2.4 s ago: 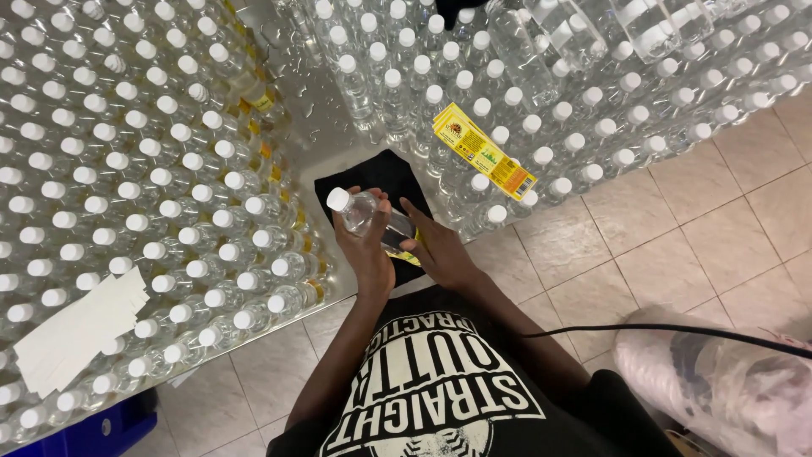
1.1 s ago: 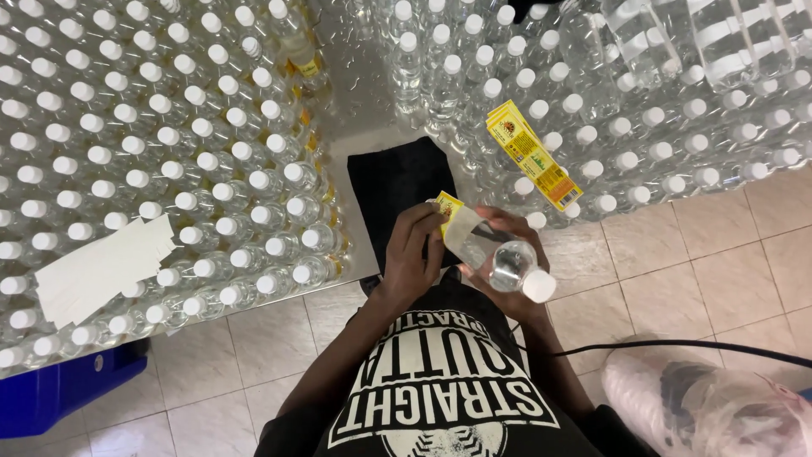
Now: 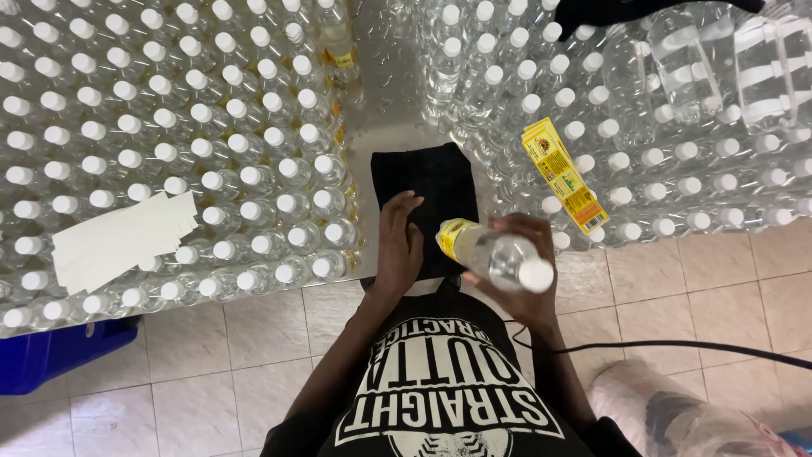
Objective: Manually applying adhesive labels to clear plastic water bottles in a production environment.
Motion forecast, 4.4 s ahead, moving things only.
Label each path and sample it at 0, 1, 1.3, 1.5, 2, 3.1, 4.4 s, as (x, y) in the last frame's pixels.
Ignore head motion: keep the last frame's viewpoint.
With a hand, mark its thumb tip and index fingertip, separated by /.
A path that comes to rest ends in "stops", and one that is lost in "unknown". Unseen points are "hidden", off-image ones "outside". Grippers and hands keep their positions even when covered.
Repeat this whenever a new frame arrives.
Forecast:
clear water bottle with white cap: (488, 253) (343, 63) (339, 58) stops
clear water bottle with white cap: hidden hidden hidden hidden hidden (439, 218) (424, 209)
left hand: (409, 226)/(423, 203) (424, 270)/(426, 257) (419, 275)/(423, 264) (424, 283)/(427, 269) (422, 283)/(426, 272) (416, 276)/(420, 264) (419, 231)/(444, 213)
right hand: (460, 273)/(492, 225) (336, 74)/(355, 36) (382, 34)/outside outside unknown

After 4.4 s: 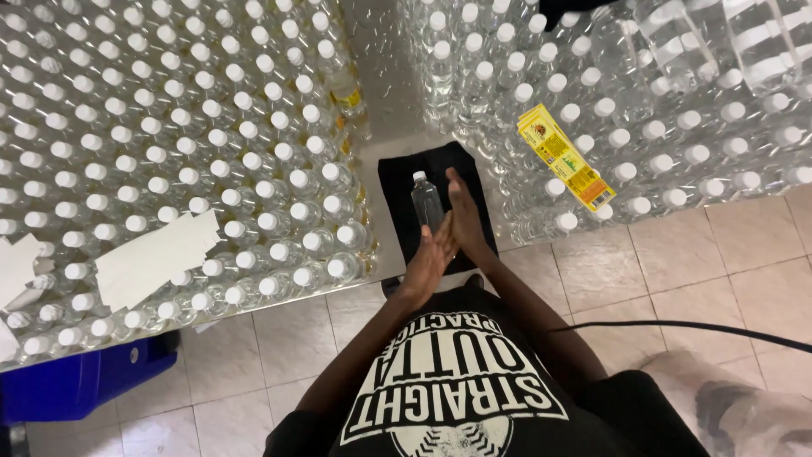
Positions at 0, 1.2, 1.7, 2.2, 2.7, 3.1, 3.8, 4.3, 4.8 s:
clear water bottle with white cap: (429, 208) (439, 222) stops
yellow adhesive label: (567, 159) (564, 153) (506, 207) (518, 223) (511, 218) (476, 223) (504, 213) (467, 197) (484, 189)
white label backing strip: hidden hidden hidden hidden hidden hidden hidden (446, 212) (195, 242)
left hand: (427, 230)/(450, 212) (442, 235)/(455, 218) (482, 198)/(482, 185) (499, 209)/(500, 202) (476, 207)/(476, 205) (473, 199)/(466, 181) (492, 233)/(495, 203) (394, 201)/(412, 195) (137, 273)/(144, 263)
right hand: (453, 188)/(449, 173) (554, 163)/(554, 154) (527, 205)/(523, 190) (501, 217)/(508, 197) (534, 210)/(530, 209) (534, 227)/(532, 209) (498, 223)/(497, 214) (499, 220)/(493, 212) (529, 200)/(526, 191)

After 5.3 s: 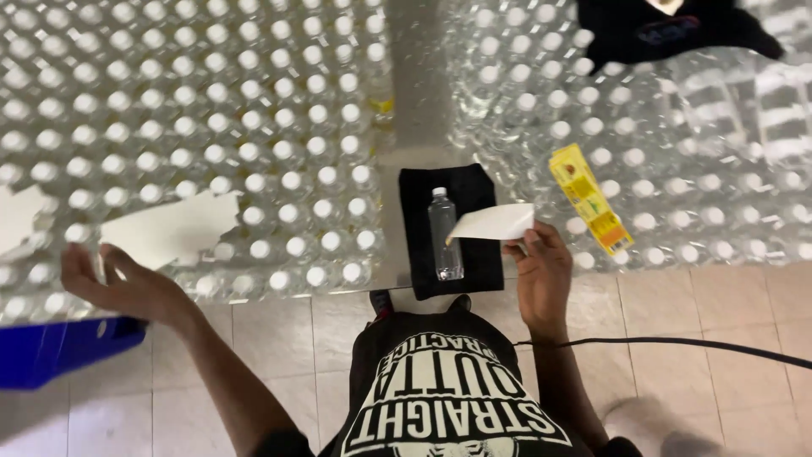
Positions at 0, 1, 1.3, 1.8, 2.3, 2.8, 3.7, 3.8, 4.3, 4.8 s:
clear water bottle with white cap: (445, 236) (445, 236) (445, 236) (445, 236) (445, 236) (445, 236) (452, 227) (458, 227) (456, 225) (470, 225)
yellow adhesive label: (492, 222) (455, 226) (452, 247) (449, 255) (449, 255) (447, 256) (463, 253) (477, 252) (492, 239) (481, 262)
left hand: (112, 244)/(87, 247) (434, 234)/(430, 231) (437, 249)/(430, 251) (438, 254)/(431, 262) (439, 254)/(431, 262) (436, 257)/(429, 261) (432, 250)/(426, 247) (435, 242)/(420, 229) (464, 193)/(436, 182) (501, 214)/(472, 191)
right hand: (531, 236)/(529, 225) (475, 252)/(470, 247) (474, 251)/(472, 253) (465, 259)/(469, 257) (464, 261)/(468, 257) (461, 264)/(466, 257) (464, 256)/(478, 240) (469, 263)/(487, 235) (495, 261)/(524, 231) (488, 247)/(492, 218)

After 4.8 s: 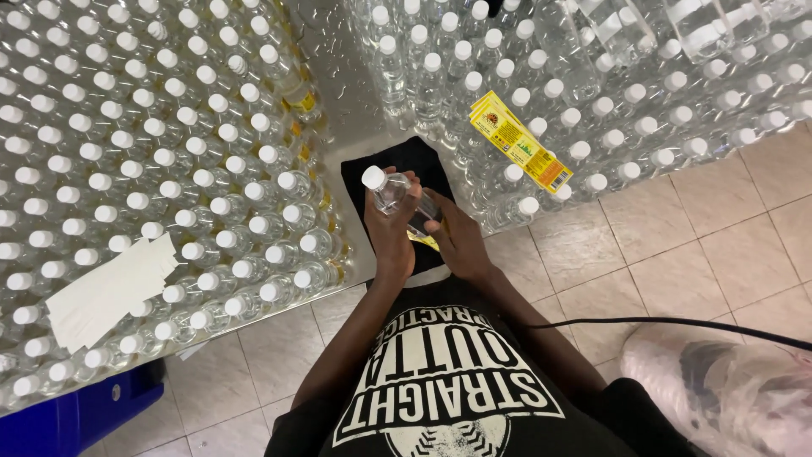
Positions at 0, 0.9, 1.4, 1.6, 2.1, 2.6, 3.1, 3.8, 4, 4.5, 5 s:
clear water bottle with white cap: (402, 204) (463, 195) (487, 212) (479, 227) (466, 239) (462, 241) (446, 184) (311, 107) stops
yellow adhesive label: (424, 237) (429, 213) (434, 197) (432, 208) (430, 224) (429, 235) (420, 192) (320, 134) (314, 131) stops
left hand: (423, 185)/(396, 170) (461, 224)/(427, 176) (429, 216)/(432, 202) (423, 222)/(432, 205) (412, 231)/(426, 212) (410, 232)/(428, 213) (401, 240)/(407, 227) (424, 274)/(427, 262) stops
right hand: (425, 220)/(426, 190) (446, 214)/(474, 182) (450, 233)/(487, 183) (449, 253)/(472, 199) (442, 265)/(453, 215) (444, 265)/(450, 216) (428, 212)/(452, 164) (308, 125)/(316, 87) (315, 126)/(312, 97) (318, 129)/(322, 89) (382, 77)/(403, 32)

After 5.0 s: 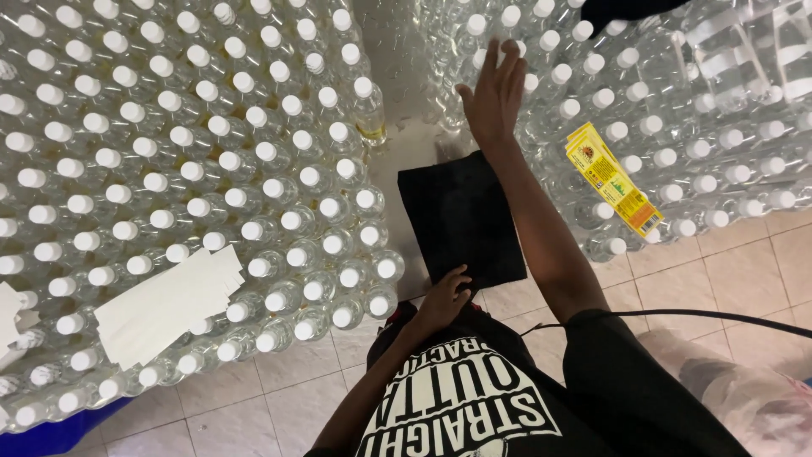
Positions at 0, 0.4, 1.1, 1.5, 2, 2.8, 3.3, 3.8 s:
clear water bottle with white cap: (471, 79) (467, 122) (483, 232) (481, 237) (557, 262) stops
yellow adhesive label: (614, 180) (614, 180) (614, 180) (614, 180) (623, 180) (587, 231) (594, 257) (580, 274)
left hand: (470, 292)/(471, 279) (467, 288)/(469, 277) (460, 282)/(468, 279) (451, 270)/(463, 269) (451, 258)/(468, 255) (543, 228)/(535, 200) (567, 240)/(562, 227) (561, 245)/(558, 240)
right hand: (454, 84)/(491, 42) (454, 113)/(479, 86) (450, 199)/(468, 182) (445, 209)/(469, 187) (579, 187)/(592, 170) (605, 234)/(602, 219) (574, 252)/(594, 230) (584, 241)/(577, 233)

